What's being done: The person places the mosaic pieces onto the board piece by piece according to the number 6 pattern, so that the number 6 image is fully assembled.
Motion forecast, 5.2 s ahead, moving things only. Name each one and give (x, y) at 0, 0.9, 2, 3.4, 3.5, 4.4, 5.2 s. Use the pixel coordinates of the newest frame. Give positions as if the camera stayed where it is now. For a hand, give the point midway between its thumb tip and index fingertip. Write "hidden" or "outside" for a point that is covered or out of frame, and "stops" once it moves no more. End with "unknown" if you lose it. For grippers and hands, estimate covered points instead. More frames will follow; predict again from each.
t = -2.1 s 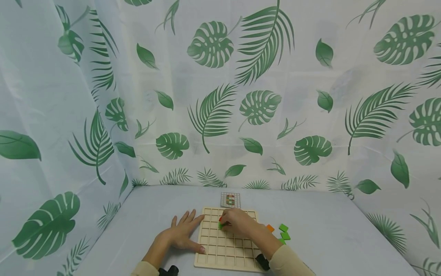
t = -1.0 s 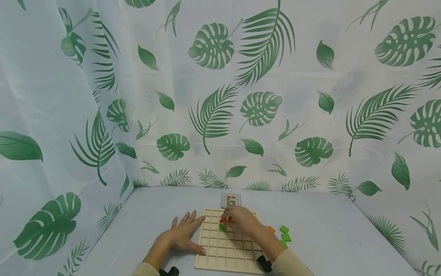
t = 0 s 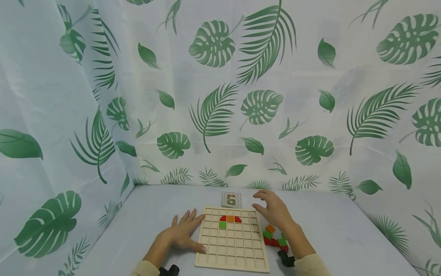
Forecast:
orange square tile: (270, 228) (270, 228) (270, 228) (264, 219) (264, 218) (251, 215) (241, 220)
right hand: (260, 201) (268, 209) (275, 225) (270, 220) (269, 217) (256, 213) (246, 220)

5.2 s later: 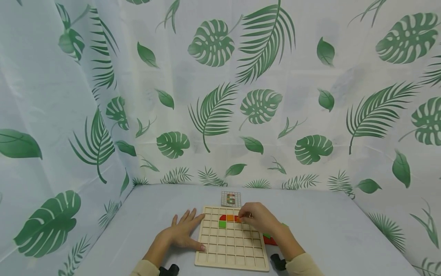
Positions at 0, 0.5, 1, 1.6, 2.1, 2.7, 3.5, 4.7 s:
orange square tile: (240, 219) (235, 220) (229, 224) (224, 228) (223, 230) stops
right hand: (246, 219) (240, 218) (234, 221) (231, 225) (230, 228) (229, 229) (228, 232) (254, 206)

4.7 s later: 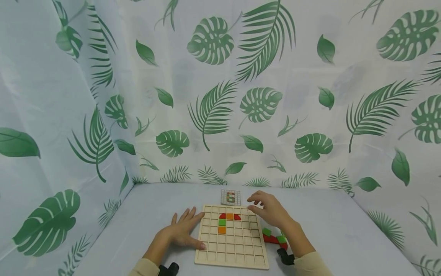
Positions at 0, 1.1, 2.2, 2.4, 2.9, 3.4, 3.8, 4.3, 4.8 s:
green square tile: (283, 225) (283, 225) (283, 225) (282, 226) (277, 222) (272, 219) (255, 211) (244, 213) (237, 219)
right hand: (254, 205) (278, 215) (287, 224) (288, 224) (283, 222) (277, 218) (261, 212) (252, 215) (244, 221)

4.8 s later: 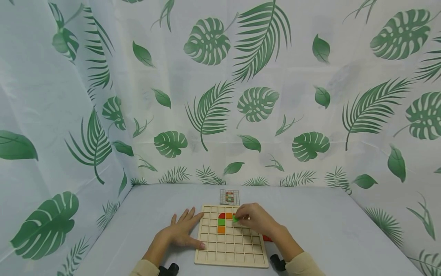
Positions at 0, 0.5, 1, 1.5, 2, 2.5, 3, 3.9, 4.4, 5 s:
green square tile: (236, 219) (232, 226) (232, 230) stops
right hand: (243, 220) (240, 227) (239, 231) (238, 232) (236, 231) (237, 229) (246, 217) (264, 209) (271, 209) (279, 219)

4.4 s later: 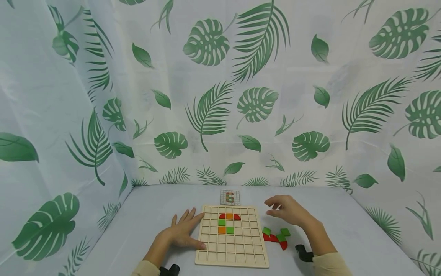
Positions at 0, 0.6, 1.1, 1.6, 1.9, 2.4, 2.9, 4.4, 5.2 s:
red quarter-circle tile: (274, 238) (274, 238) (274, 238) (273, 237) (273, 237) (272, 235) (272, 230) (262, 214) (246, 217)
right hand: (272, 209) (279, 219) (280, 233) (280, 237) (280, 238) (279, 235) (279, 230) (267, 212) (252, 215)

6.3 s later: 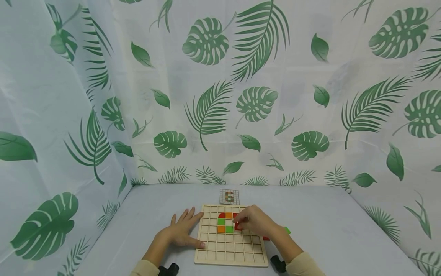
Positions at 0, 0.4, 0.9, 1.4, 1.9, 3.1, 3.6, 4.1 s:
right hand: (243, 224) (243, 226) (242, 227) (243, 228) (242, 230) (251, 219) (261, 216) (266, 218)

